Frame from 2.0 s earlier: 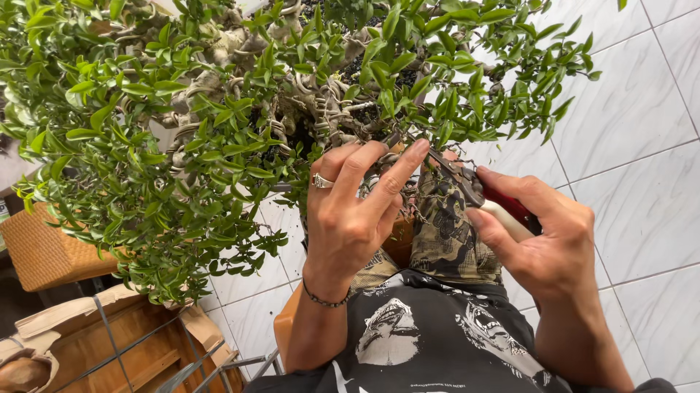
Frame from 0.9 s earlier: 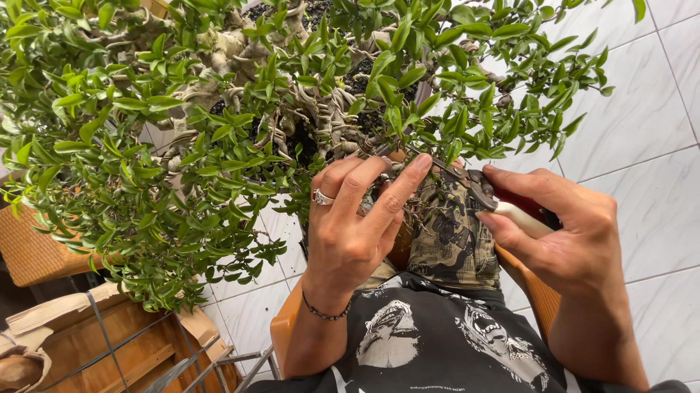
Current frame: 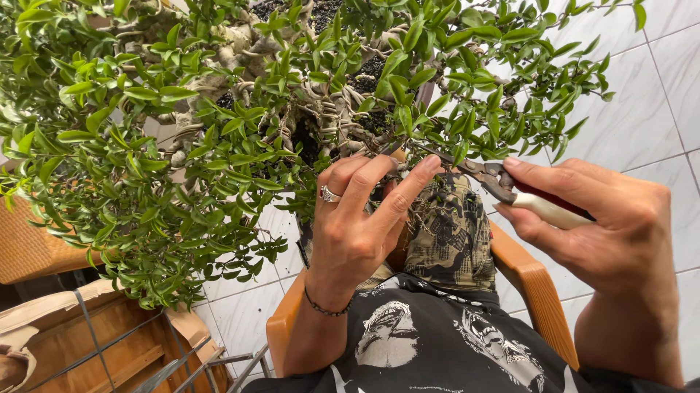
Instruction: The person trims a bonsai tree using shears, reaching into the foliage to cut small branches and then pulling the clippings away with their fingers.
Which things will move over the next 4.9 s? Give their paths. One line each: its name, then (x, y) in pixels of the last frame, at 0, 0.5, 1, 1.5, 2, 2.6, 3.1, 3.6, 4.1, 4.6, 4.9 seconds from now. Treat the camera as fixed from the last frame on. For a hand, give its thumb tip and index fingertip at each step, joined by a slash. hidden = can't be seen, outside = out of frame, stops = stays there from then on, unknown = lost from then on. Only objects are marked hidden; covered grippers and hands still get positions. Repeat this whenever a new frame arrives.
pruning shears with red and white handles: (498, 182) (506, 181) (534, 188) (554, 175) (523, 173) (494, 183) (487, 180) (489, 178) (483, 177) (487, 176) (488, 173)
left hand: (398, 183)/(431, 160) (399, 182)/(442, 153) (371, 180)/(450, 162) (378, 182)/(447, 158) (376, 181)/(442, 152) (395, 179)/(429, 149) (418, 178)/(445, 153) (409, 180)/(450, 154) (412, 183)/(450, 153) (407, 182)/(453, 155) (418, 189)/(451, 157)
right hand: (500, 207)/(515, 165) (513, 201)/(536, 160) (540, 220)/(551, 171) (568, 207)/(557, 167) (530, 198)/(528, 166) (492, 210)/(529, 170) (480, 208)/(524, 175) (480, 208)/(523, 170) (479, 206)/(515, 172) (482, 206)/(520, 168) (484, 201)/(518, 163)

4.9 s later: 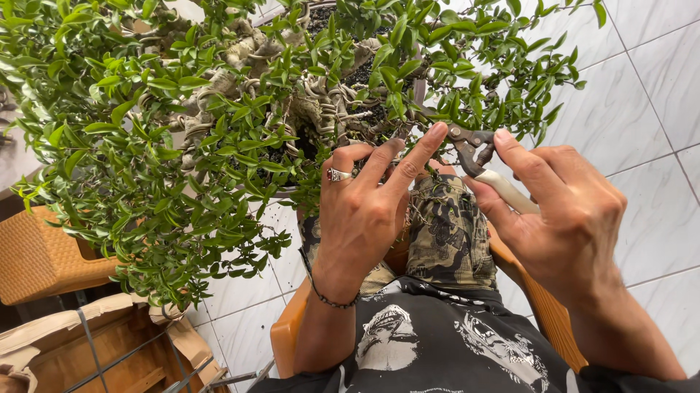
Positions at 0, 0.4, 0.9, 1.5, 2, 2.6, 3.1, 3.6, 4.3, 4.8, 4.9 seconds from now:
pruning shears with red and white handles: (474, 151) (482, 156) (476, 152) (483, 140) (485, 140) (485, 154) (482, 149) (464, 159) (459, 164) (454, 160) (452, 163)
left hand: (410, 166)/(437, 132) (403, 167)/(439, 135) (398, 166)/(431, 135) (401, 162)/(427, 130) (394, 160)/(427, 132) (408, 166)/(427, 133) (408, 163)/(429, 131) (401, 161)/(425, 128) (399, 161)/(425, 128) (388, 165)/(420, 130) (394, 163)/(415, 131)
right hand: (472, 177)/(499, 139) (479, 183)/(515, 141) (473, 180)/(504, 143) (486, 168)/(514, 118) (490, 169)/(517, 123) (490, 176)/(506, 141) (487, 171)/(505, 137) (491, 166)/(470, 182) (488, 164)/(498, 198) (479, 169)/(471, 199) (481, 169)/(460, 191)

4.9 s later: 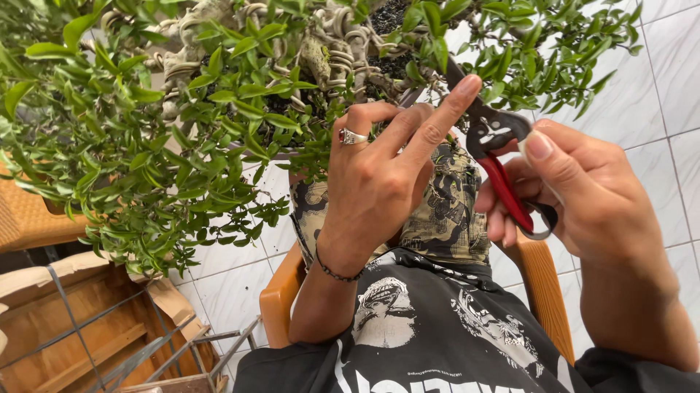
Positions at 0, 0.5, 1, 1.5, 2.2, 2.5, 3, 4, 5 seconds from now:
pruning shears with red and white handles: (492, 132) (498, 128) (504, 127) (510, 116) (515, 119) (517, 118) (523, 109) (513, 92) (495, 84)
left hand: (426, 128)/(465, 88) (415, 120)/(459, 88) (427, 126)/(469, 89) (429, 124)/(461, 81) (394, 127)/(459, 84) (387, 129)/(456, 87) (390, 125)/(459, 92) (409, 118)/(443, 90) (401, 128)/(422, 82)
right hand: (530, 141)/(495, 165) (537, 129)/(492, 158) (527, 144)/(504, 151) (531, 131)/(519, 138) (525, 139)/(525, 128) (524, 144)/(529, 118) (518, 151)/(565, 104) (518, 132)/(571, 71) (502, 121)/(540, 63)

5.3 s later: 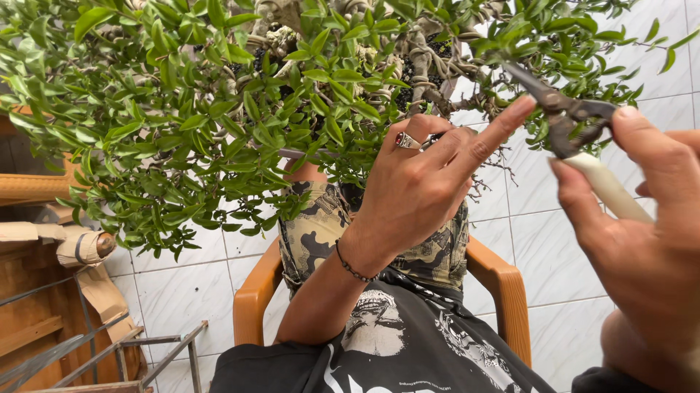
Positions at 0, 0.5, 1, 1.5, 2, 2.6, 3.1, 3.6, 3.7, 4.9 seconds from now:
pruning shears with red and white handles: (571, 124) (579, 127) (584, 116) (608, 145) (605, 223) (605, 244) (591, 246) (588, 250) (587, 247) (581, 247)
left hand: (460, 135)/(518, 115) (479, 144)/(542, 102) (469, 139)/(549, 97) (499, 154)/(540, 118) (478, 126)/(503, 94) (491, 103)/(497, 107) (481, 103)/(486, 111) (484, 95)/(498, 75) (468, 96)/(493, 76) (495, 89)/(484, 103)
right hand: (562, 164)/(628, 118) (573, 154)/(619, 116) (580, 149)/(621, 108) (592, 180)/(647, 143) (595, 248)/(630, 216) (598, 259)/(620, 241) (583, 260)/(605, 244) (580, 262)/(602, 247) (579, 263)/(601, 247) (575, 262)/(595, 247)

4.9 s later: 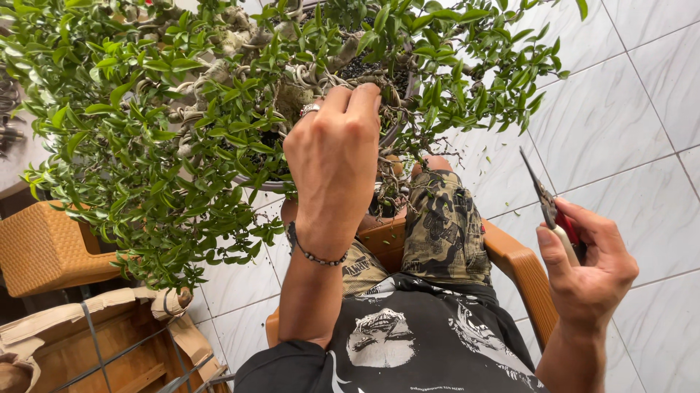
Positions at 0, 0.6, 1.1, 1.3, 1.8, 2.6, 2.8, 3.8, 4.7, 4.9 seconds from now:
pruning shears with red and white handles: (549, 210) (505, 194) (493, 154) (494, 155) (492, 178) (469, 175) (468, 174) (472, 173) (482, 179) (476, 183)
left hand: (371, 94)/(367, 109) (356, 101)/(362, 113) (422, 125)/(420, 86) (432, 117)/(431, 88) (434, 117)/(429, 92) (426, 110)/(426, 106) (423, 110)/(426, 106) (419, 113)/(424, 106) (431, 110)/(435, 112) (428, 114)/(429, 115)
right hand: (544, 227)/(565, 206) (501, 215)/(529, 191) (486, 178)/(519, 149) (489, 180)/(519, 153) (499, 192)/(492, 182) (493, 177)/(491, 207) (491, 176)/(486, 205) (489, 176)/(483, 196) (501, 188)/(488, 206) (494, 191)/(480, 209)

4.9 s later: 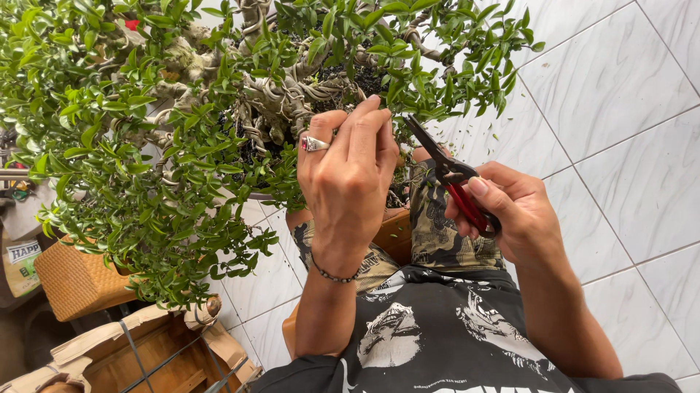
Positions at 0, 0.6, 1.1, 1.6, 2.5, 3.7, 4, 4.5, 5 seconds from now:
pruning shears with red and white handles: (454, 175) (444, 172) (453, 178) (472, 186) (474, 170) (470, 181) (466, 177) (478, 171) (473, 165)
left hand: (385, 116)/(384, 116) (381, 115)/(381, 112) (387, 116)/(387, 111) (372, 106)/(370, 104) (431, 190)/(444, 152) (434, 191)/(443, 154) (430, 187)/(441, 150) (434, 194)/(446, 158) (430, 186)/(442, 150)
right hand: (472, 182)/(463, 201) (463, 182)/(453, 204) (479, 180)/(464, 206) (493, 194)/(484, 220) (468, 191)/(494, 170) (477, 188)/(470, 195) (473, 185)/(469, 193) (473, 191)/(501, 171) (468, 186)/(495, 168)

